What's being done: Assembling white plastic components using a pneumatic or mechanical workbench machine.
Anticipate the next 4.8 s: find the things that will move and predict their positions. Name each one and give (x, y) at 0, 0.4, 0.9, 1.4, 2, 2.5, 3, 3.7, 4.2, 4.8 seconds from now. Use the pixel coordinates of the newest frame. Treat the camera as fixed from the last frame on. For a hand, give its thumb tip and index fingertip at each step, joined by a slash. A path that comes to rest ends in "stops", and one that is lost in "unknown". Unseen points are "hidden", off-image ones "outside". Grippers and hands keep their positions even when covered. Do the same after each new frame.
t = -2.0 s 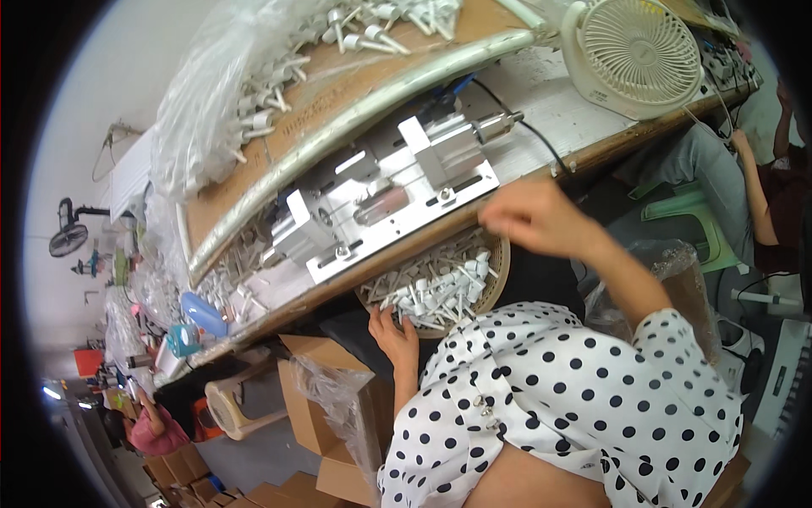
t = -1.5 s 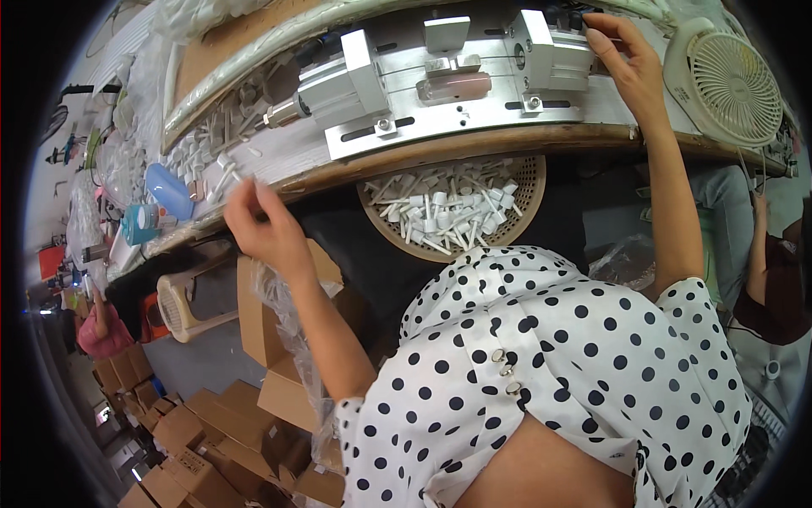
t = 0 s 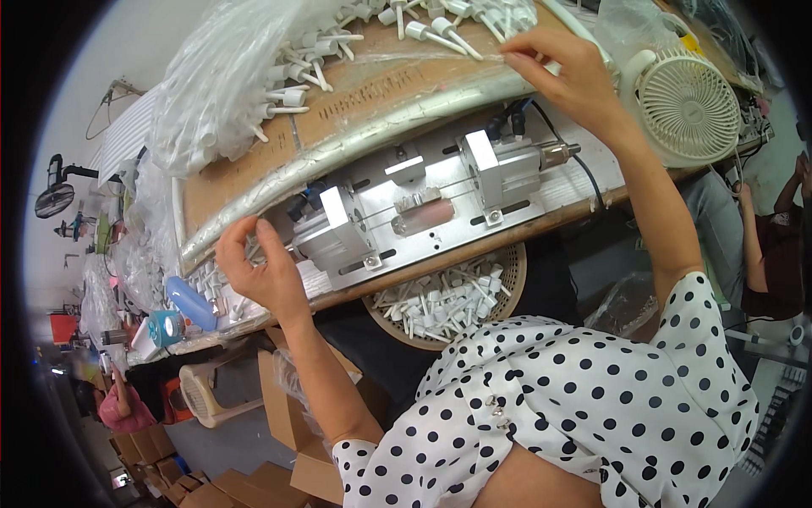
white plastic cap with stem: (420, 32) (408, 33) (414, 63) (437, 165) hidden hidden hidden hidden hidden hidden
white plastic cap with stem: (291, 98) (295, 103) (322, 88) (276, 131) (359, 238) (415, 194) hidden hidden hidden hidden
white plastic cap with stem: hidden hidden hidden (396, 55) (396, 55) (424, 87) (477, 162) (405, 187) hidden hidden
white plastic cap with stem: hidden hidden hidden (365, 85) (365, 85) (365, 85) (365, 85) (314, 200) (402, 297) (417, 283)
left hand: (258, 223)/(251, 221) (305, 101)/(301, 89) (334, 83)/(320, 76) (283, 130)/(276, 123) (364, 254)/(359, 229) (440, 238)/(432, 215) (425, 179)/(410, 161) (320, 211)/(307, 181) (417, 312)/(403, 288) (428, 302)/(422, 276)
right hand: (510, 57)/(504, 51) (416, 35)/(408, 20) (412, 70)/(402, 58) (447, 169)/(431, 156) (422, 228)/(416, 204) (426, 95)/(418, 69) (479, 180)/(473, 151) (432, 232)/(430, 223) (267, 74)/(260, 60) (341, 67)/(307, 46)

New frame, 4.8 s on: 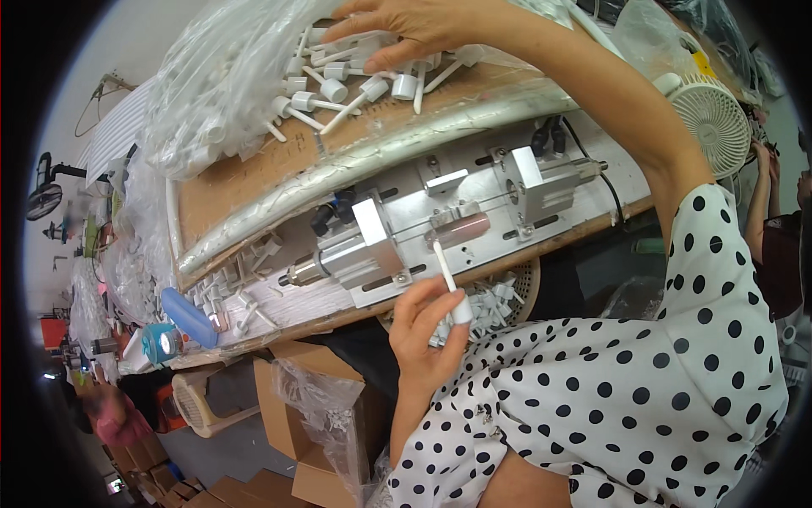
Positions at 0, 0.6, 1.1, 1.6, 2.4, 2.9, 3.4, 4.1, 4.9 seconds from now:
white plastic cap with stem: (457, 300) (457, 202) (493, 255) hidden hidden hidden hidden hidden hidden
white plastic cap with stem: hidden (405, 52) (525, 185) (449, 199) hidden hidden hidden hidden hidden
white plastic cap with stem: (368, 93) (368, 93) (362, 100) (368, 177) (457, 218) (456, 223) (462, 216) (483, 246) hidden
white plastic cap with stem: hidden hidden (512, 88) (512, 88) (555, 101) (565, 153) (567, 189) (571, 229) (478, 246)
white plastic cap with stem: hidden hidden (447, 68) (447, 68) (447, 68) (447, 68) (447, 68) (447, 68) (390, 139)
left hand: (460, 317)/(458, 292) (461, 259)/(469, 227) (397, 102)/(359, 110) (377, 183)/(358, 164) (467, 255)/(464, 232) (461, 253)/(460, 230) (468, 245)/(465, 222) (455, 123)/(444, 107) (391, 138)/(385, 103)
right hand: (374, 61)/(335, 35) (425, 62)/(415, 50) (528, 202)/(518, 178) (468, 251)/(460, 243) (542, 102)/(528, 83) (562, 156)/(544, 128) (560, 192)/(545, 166) (562, 247)/(557, 206) (484, 281)/(487, 247)

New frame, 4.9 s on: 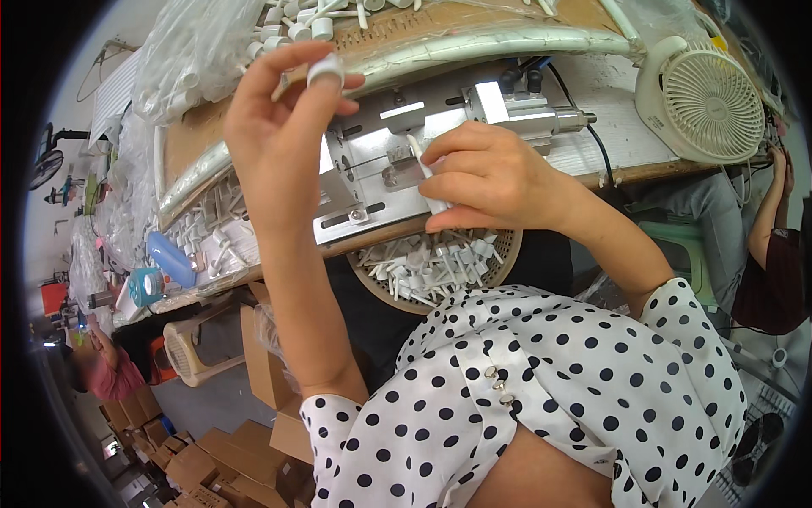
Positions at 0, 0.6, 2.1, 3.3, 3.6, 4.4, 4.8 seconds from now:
white plastic cap with stem: (325, 71) (384, 210) hidden hidden hidden hidden hidden
white plastic cap with stem: hidden hidden (253, 56) (430, 207) hidden hidden hidden
white plastic cap with stem: hidden hidden hidden (444, 192) (413, 140) hidden hidden
white plastic cap with stem: hidden hidden (324, 31) (325, 25) (304, 50) (408, 140) (429, 179)
left hand: (332, 71)/(330, 40) (388, 228)/(376, 194) (263, 43)/(264, 35) (337, 26)/(323, 9) (306, 36)/(306, 36) (430, 193)/(425, 171) (413, 110)/(393, 100)
right hand: (438, 226)/(442, 188) outside (433, 187)/(429, 174) (460, 211)/(448, 188) (430, 190)/(436, 182) outside (506, 158)/(500, 115)

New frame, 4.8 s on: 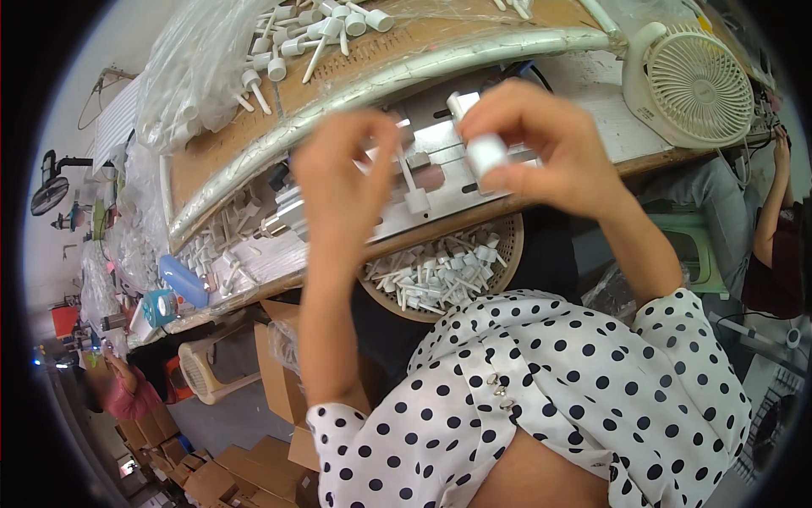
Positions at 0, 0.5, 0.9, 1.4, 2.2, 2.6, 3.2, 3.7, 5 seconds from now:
white plastic cap with stem: (482, 150) (396, 150) (418, 202) hidden hidden hidden hidden hidden hidden
white plastic cap with stem: hidden (313, 30) (343, 210) (397, 153) hidden hidden hidden hidden hidden
white plastic cap with stem: hidden hidden hidden (415, 40) (399, 149) (420, 198) hidden hidden hidden
white plastic cap with stem: hidden hidden (266, 76) (266, 76) (289, 73) (362, 223) (395, 152) (430, 235) hidden
white plastic cap with stem: hidden hidden hidden hidden hidden (269, 70) (269, 70) (256, 50) (407, 172)
left hand: (398, 126)/(380, 118) (328, 39)/(308, 50) (364, 204)/(348, 188) (430, 195)/(421, 177) (289, 82)/(289, 76) (377, 225)/(360, 202) (434, 201)/(422, 178) (272, 62)/(269, 51) (421, 211)/(418, 192)
right hand: (485, 165)/(476, 125) (425, 209)/(420, 196) (385, 70)/(373, 53) (428, 44)/(428, 35) (426, 197)/(427, 193) (355, 73)/(338, 67) outside (462, 165)/(433, 126) (465, 39)/(446, 31)

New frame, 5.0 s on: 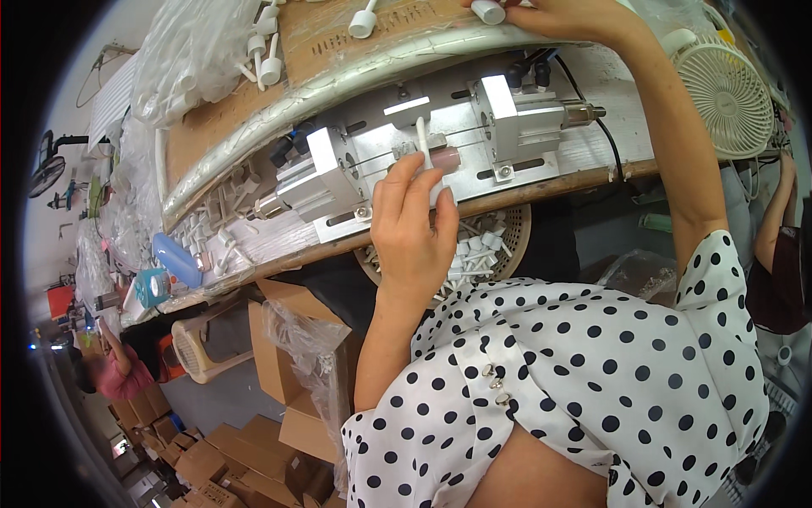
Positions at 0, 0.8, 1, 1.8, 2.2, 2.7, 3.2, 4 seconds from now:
white plastic cap with stem: (487, 11) (415, 129) hidden hidden hidden hidden hidden hidden
white plastic cap with stem: hidden (390, 202) (388, 209) (418, 134) (421, 166) (398, 264) (345, 270) (392, 254)
white plastic cap with stem: (363, 22) (363, 22) (363, 22) (464, 47) (482, 168) (419, 131) (424, 221) hidden
left hand: (436, 195)/(435, 174) (400, 212)/(392, 193) (396, 218)/(387, 200) (448, 186)/(443, 164) (437, 221)/(435, 201) (411, 296)/(408, 284) (324, 281)/(329, 246) (385, 272)/(383, 253)
right hand: (498, 20)/(476, 10) (439, 187)/(444, 178) (429, 183)/(429, 160) (470, 72)/(457, 40) (486, 184)/(478, 149) (440, 188)/(445, 176) outside (453, 188)/(445, 174)

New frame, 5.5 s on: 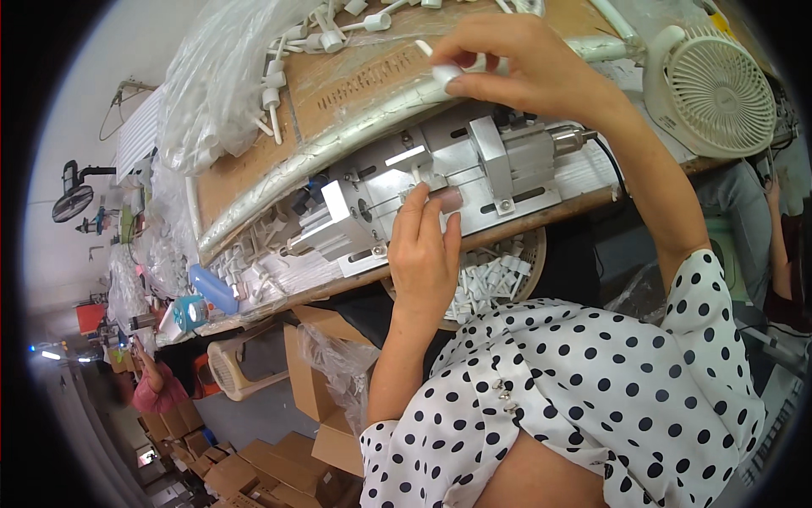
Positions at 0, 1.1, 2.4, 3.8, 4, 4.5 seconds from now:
white plastic cap with stem: (444, 72) (452, 228) hidden hidden hidden hidden
white plastic cap with stem: hidden hidden (409, 48) (416, 173) (430, 249) hidden
large clear plastic bag: (222, 83) (222, 83) (222, 83) (222, 83) (222, 83) outside
left hand: (452, 217)/(438, 200) (347, 269)/(345, 251) (421, 254)/(402, 233) (378, 245)/(375, 238) (313, 112)/(312, 101) (244, 37)/(228, 36)
right hand: (457, 79)/(444, 62) (384, 78)/(378, 71) (433, 44)/(431, 33) (436, 242)/(435, 213) (411, 199)/(408, 160) outside

